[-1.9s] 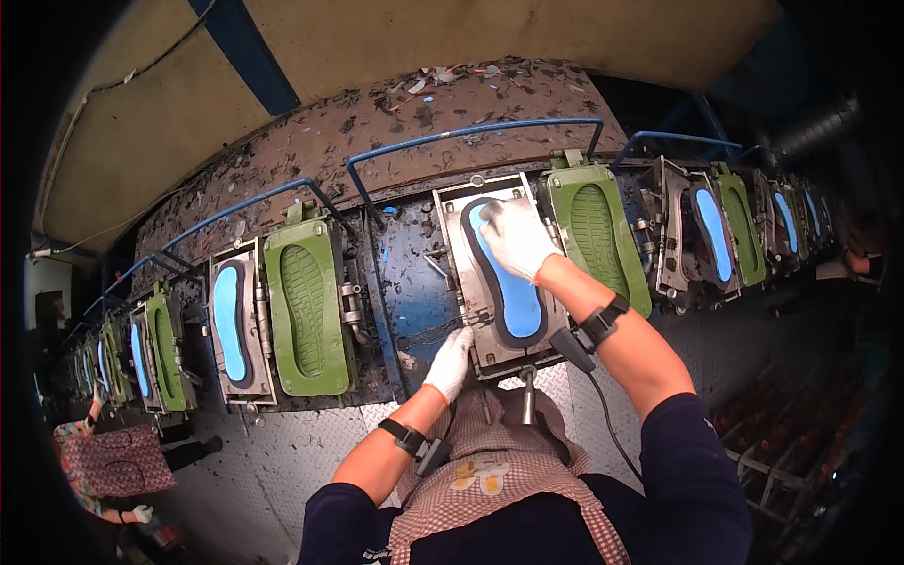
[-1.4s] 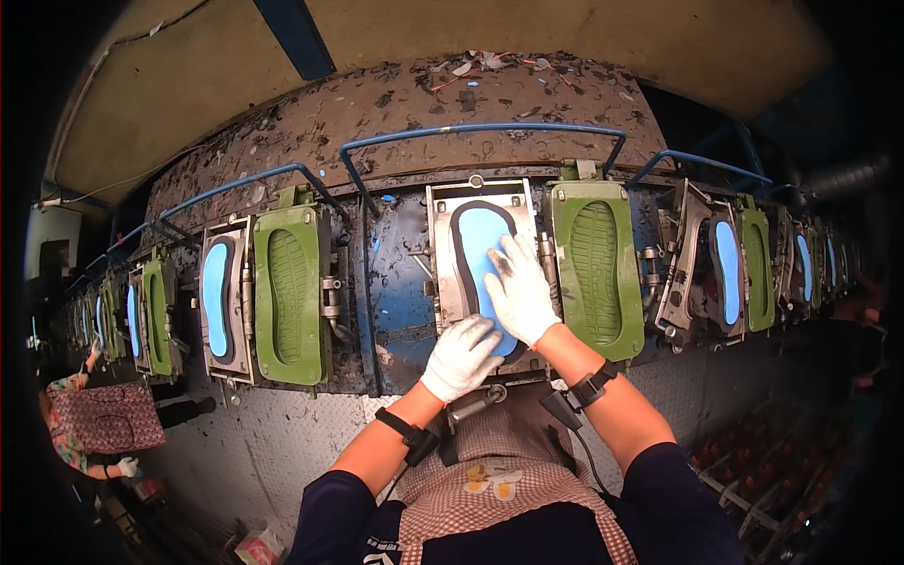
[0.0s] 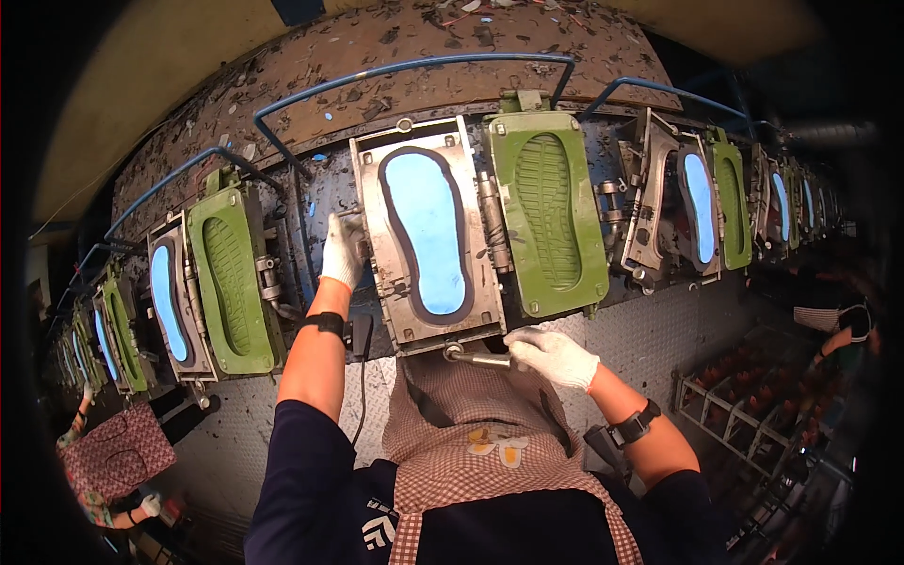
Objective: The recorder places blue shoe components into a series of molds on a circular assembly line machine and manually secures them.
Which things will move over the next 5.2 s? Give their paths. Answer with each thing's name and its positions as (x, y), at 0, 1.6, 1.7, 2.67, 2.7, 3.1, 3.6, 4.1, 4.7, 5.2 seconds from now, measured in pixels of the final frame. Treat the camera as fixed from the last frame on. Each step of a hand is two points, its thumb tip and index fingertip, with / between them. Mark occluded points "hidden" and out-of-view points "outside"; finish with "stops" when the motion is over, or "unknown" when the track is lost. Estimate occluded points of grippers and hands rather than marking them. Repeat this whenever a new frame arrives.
blue insole with dark rim: (699, 208) (712, 222) (713, 219) (715, 216) stops
hinged silver mold half: (648, 195) (697, 225) (697, 217) stops
hinged silver mold half: hidden (763, 206) (763, 206) (763, 206) (763, 206) (763, 206) (763, 206) (758, 198) (770, 216) (785, 215)
steel clamp lever: hidden (710, 327) (710, 327) (712, 327) (715, 323) (712, 299) (732, 296) hidden hidden hidden
left hand: (329, 215)/(358, 215) (694, 261)/(683, 237) (696, 281)/(701, 259) (713, 285)/(711, 250) (715, 283)/(712, 249) (588, 195)/(592, 200) (725, 249)/(721, 233) (754, 235)/(741, 214) (775, 261)/(755, 239) (778, 251)/(783, 239)
right hand: (511, 347)/(508, 345) (693, 235)/(689, 211) (701, 232)/(693, 213) (701, 322)/(702, 328) (698, 325)/(703, 332) (701, 305)/(701, 299) (779, 232)/(783, 225) (768, 188)/(766, 187) (782, 203)/(782, 191) (780, 189)/(774, 187)

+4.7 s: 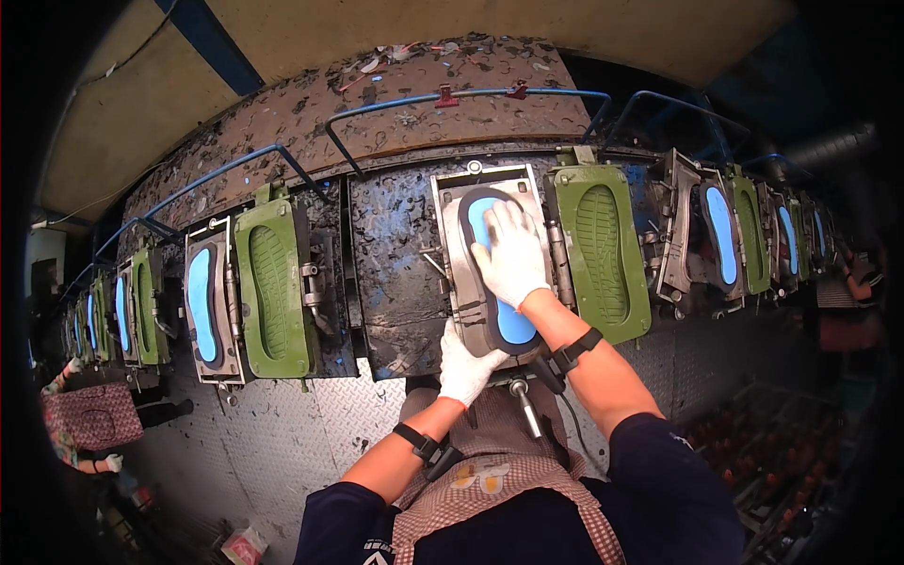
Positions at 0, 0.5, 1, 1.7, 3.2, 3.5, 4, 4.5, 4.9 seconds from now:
hinged silver mold half: (678, 229) (678, 229) (678, 229) (678, 229) (678, 229) (659, 220) (686, 237) (703, 235) (703, 235)
left hand: (505, 360)/(449, 322) (502, 342)/(505, 319) (499, 342)/(495, 328) (514, 350)/(536, 317) (683, 307)/(681, 275) (653, 268)/(627, 246) (708, 293)/(667, 269) (709, 275)/(708, 267) (706, 295)/(715, 273)
right hand: (482, 247)/(495, 219) (508, 215)/(523, 214) (557, 192)/(554, 202) (504, 223)/(515, 198) (687, 212)/(685, 209) (686, 204)/(683, 198) (703, 236)/(706, 216) (713, 263)/(710, 263) (689, 201)/(690, 191)

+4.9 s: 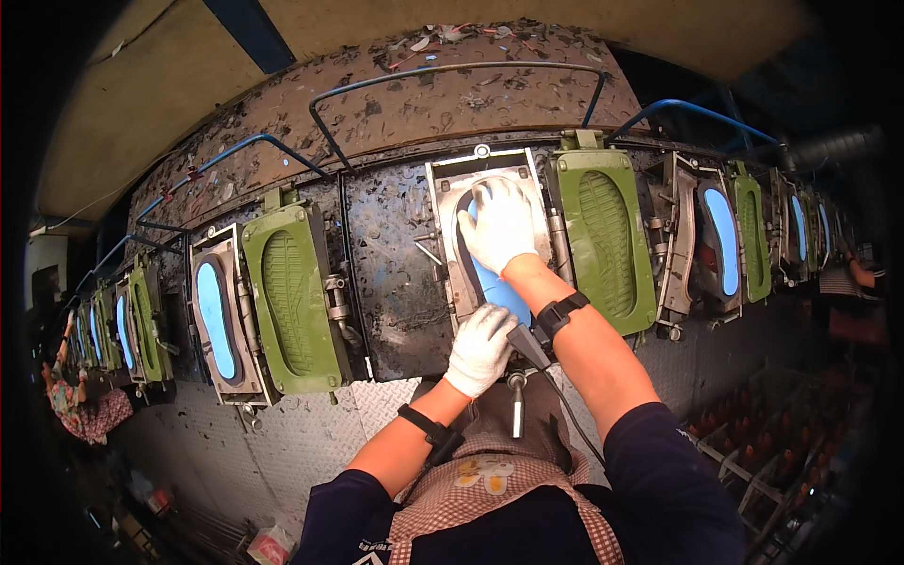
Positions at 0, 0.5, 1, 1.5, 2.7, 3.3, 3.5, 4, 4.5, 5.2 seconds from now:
blue insole with dark rim: (723, 242) (723, 242) (723, 242) (723, 242) (713, 243) (713, 242) (716, 243) (697, 242) (713, 242) (715, 244)
hinged silver mold half: (678, 237) (678, 237) (678, 237) (678, 237) (713, 247) (733, 237) stops
steel clamp lever: (517, 410) (517, 410) (546, 376) (529, 380) hidden hidden hidden hidden hidden hidden
steel clamp lever: hidden hidden hidden (725, 348) (725, 348) (725, 348) (725, 348) (725, 348) (728, 334) (746, 330)
left hand: (506, 345)/(514, 316) (518, 355)/(536, 304) (403, 237)/(434, 239) (465, 334)/(461, 323) (704, 300)/(695, 262) (717, 297)/(718, 284) (714, 304)/(717, 288) (712, 308)/(718, 282) (705, 248)/(708, 220) (713, 214)/(706, 194)
right hand: (462, 209)/(479, 191) (531, 385)/(520, 382) (543, 381)/(546, 374) (706, 272)/(708, 267) (706, 228)/(702, 209) (725, 283)/(724, 279) (710, 207)/(708, 201) (744, 271)/(736, 263) (720, 347)/(711, 343) (754, 298)/(742, 302)

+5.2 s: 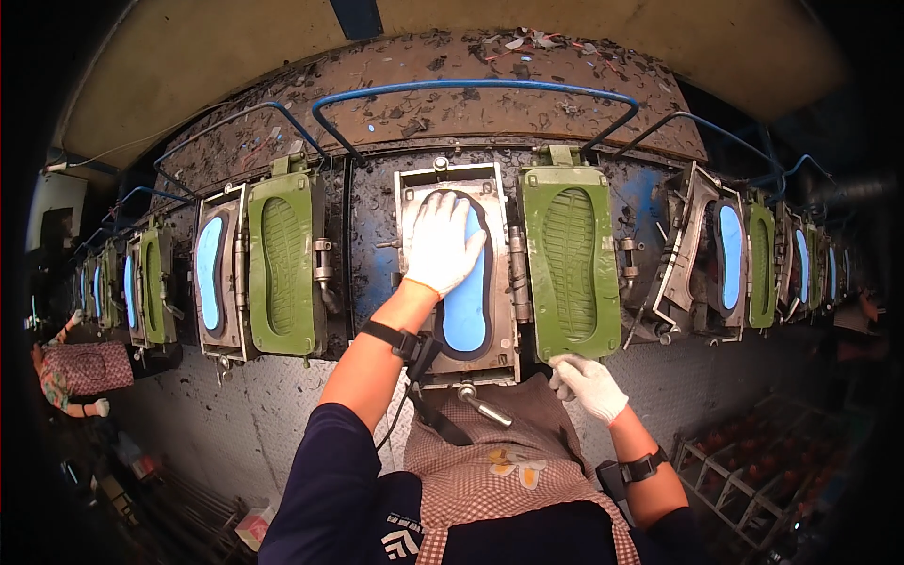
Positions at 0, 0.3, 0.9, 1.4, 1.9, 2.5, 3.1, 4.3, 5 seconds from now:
blue insole with dark rim: (458, 273) (465, 269) (463, 276) (457, 274) (479, 266) stops
blue insole with dark rim: (730, 256) (730, 256) (730, 256) (730, 256) (729, 257) (753, 263) (743, 259) stops
hinged silver mold half: (684, 246) (684, 246) (684, 246) (684, 246) (693, 239) (707, 260) (725, 263) stops
steel clamp lever: hidden hidden hidden (663, 337) (663, 337) (663, 337) (663, 337) (725, 356) (746, 351)
left hand: (475, 229)/(461, 201) (481, 208)/(467, 197) (477, 204)/(463, 194) (456, 210)/(442, 187) (672, 304)/(658, 278) (715, 323)/(679, 289) (720, 302)/(721, 292) (717, 242)/(712, 217) (620, 274)/(611, 263)
right hand: (560, 364)/(551, 364) (488, 329)/(494, 326) (475, 329)/(481, 324) (662, 377)/(658, 373) (712, 233)/(707, 230) (729, 257)/(731, 240) (730, 294)/(726, 291) (720, 366)/(716, 364) (769, 340)/(765, 327)

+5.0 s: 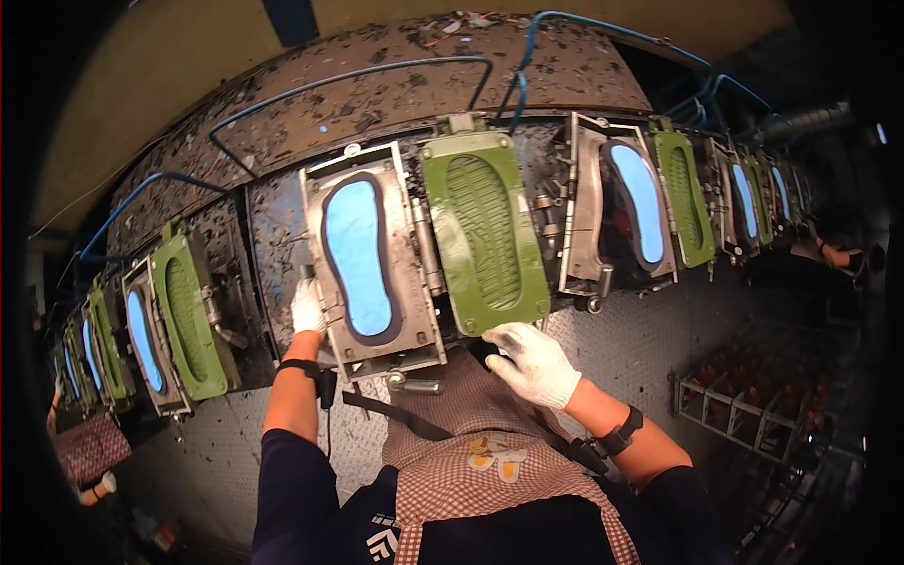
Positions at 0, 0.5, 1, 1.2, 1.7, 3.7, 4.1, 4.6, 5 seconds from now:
blue insole with dark rim: (640, 202) (644, 204) (634, 209) (617, 215) (627, 214) (650, 211) stops
hinged silver mold half: (583, 206) (583, 206) (609, 215) (595, 224) (620, 217) stops
steel clamp lever: (602, 288) (602, 288) (602, 288) (602, 288) (602, 288) (682, 309) stops
left hand: (320, 288)/(317, 277) (446, 304)/(436, 276) (613, 286)/(579, 265) (604, 257)/(590, 261) (649, 280)/(653, 259) (469, 339)/(460, 323) (331, 289)/(321, 272) (301, 290)/(316, 284) (532, 234)/(518, 211)
right hand: (490, 361)/(491, 337) (620, 184)/(617, 180) (622, 177)/(620, 173) (680, 149)/(674, 133) (626, 189)/(621, 169) (666, 323)/(661, 328) (672, 348)/(667, 348) (685, 360)/(684, 366) (743, 242)/(745, 238)

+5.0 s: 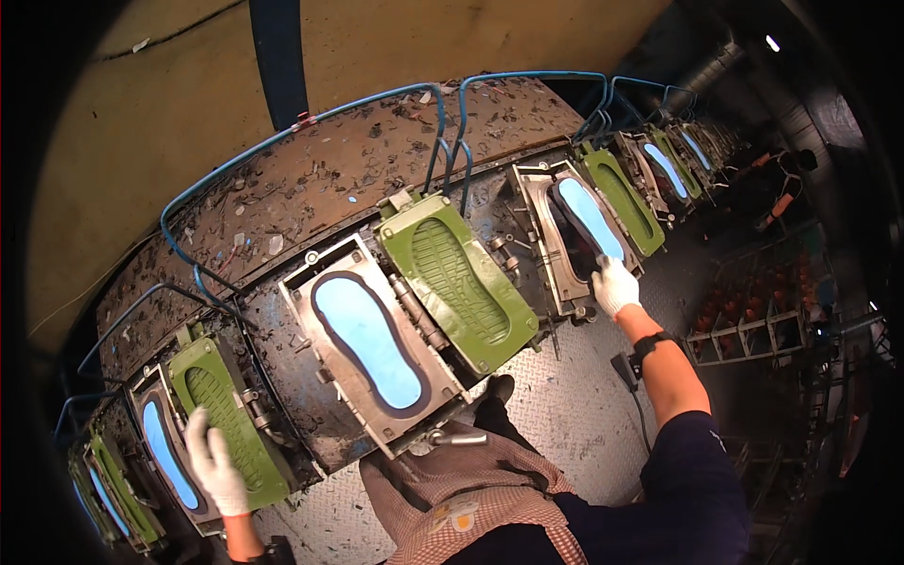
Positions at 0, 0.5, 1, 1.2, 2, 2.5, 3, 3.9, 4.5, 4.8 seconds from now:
blue insole with dark rim: (590, 219) (565, 223) (546, 226) (549, 229) (564, 227) (567, 233) (564, 237) (537, 254) (576, 234) (582, 231)
hinged silver mold half: (549, 240) (538, 237) (514, 246) (540, 246) (582, 229) stops
steel clamp lever: hidden hidden hidden (635, 311) (635, 311) (635, 311) (635, 311) (642, 298) (649, 288) (649, 288)
left hand: (217, 439)/(206, 420) (589, 306)/(585, 285) (533, 302)/(509, 294) (569, 301)/(534, 297) (597, 270)/(594, 254) (609, 275)/(604, 258) (610, 276)/(608, 260) (483, 247)/(477, 250) (578, 198)/(568, 189) (566, 193)/(556, 188)
right hand: (590, 272)/(595, 263) (547, 218)/(543, 208) (534, 220)/(525, 211) (538, 225)/(534, 221) (609, 258)/(599, 248) (581, 218)/(577, 211) (559, 196)/(555, 184) (653, 290)/(645, 305) (670, 244)/(661, 254) (678, 209)/(669, 214)

